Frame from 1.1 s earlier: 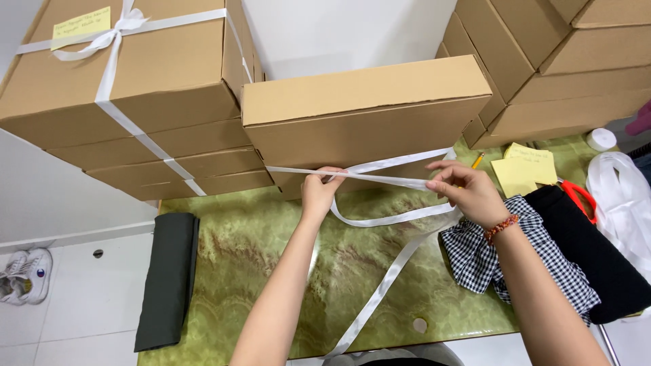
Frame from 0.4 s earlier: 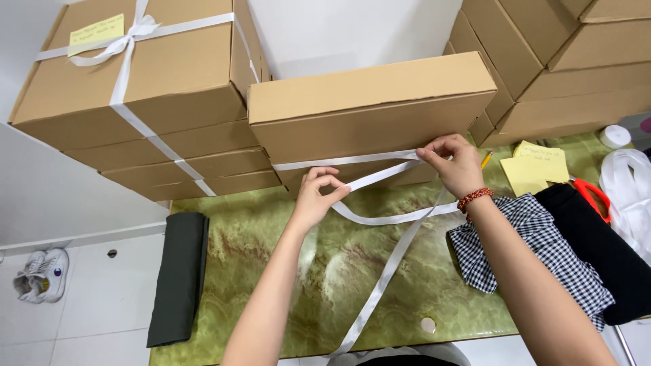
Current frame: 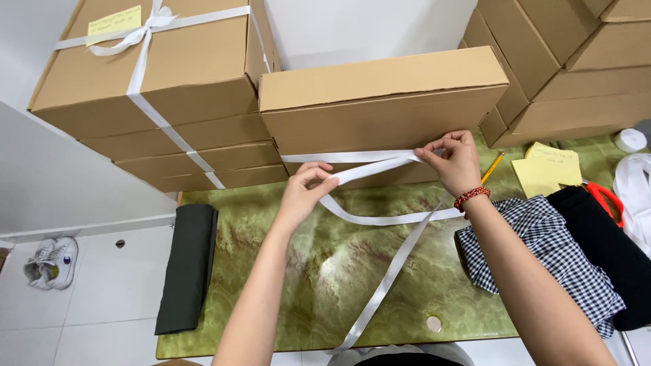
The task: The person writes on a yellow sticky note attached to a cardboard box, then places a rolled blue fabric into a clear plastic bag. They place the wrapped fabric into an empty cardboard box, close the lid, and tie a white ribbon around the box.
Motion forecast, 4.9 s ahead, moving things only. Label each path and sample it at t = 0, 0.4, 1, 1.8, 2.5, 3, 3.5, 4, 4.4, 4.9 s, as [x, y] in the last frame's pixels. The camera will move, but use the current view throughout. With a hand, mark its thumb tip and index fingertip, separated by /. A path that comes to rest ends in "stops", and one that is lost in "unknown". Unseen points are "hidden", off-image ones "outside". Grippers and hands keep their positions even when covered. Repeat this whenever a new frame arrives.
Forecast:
left hand: [337, 183]/[335, 182] [319, 171]/[318, 169] [305, 171]/[308, 168] [369, 174]/[372, 172] [355, 168]/[354, 168] [356, 170]/[355, 170] [357, 164]/[352, 174] [357, 162]/[352, 174] [356, 171]/[350, 175] [350, 165]/[343, 177]
right hand: [419, 151]/[426, 149] [409, 159]/[420, 159] [393, 155]/[386, 167] [391, 153]/[385, 164] [414, 185]/[416, 189] [423, 172]/[420, 178] [379, 171]/[381, 172] [370, 173]/[371, 178] [374, 171]/[376, 178] [374, 170]/[381, 181]

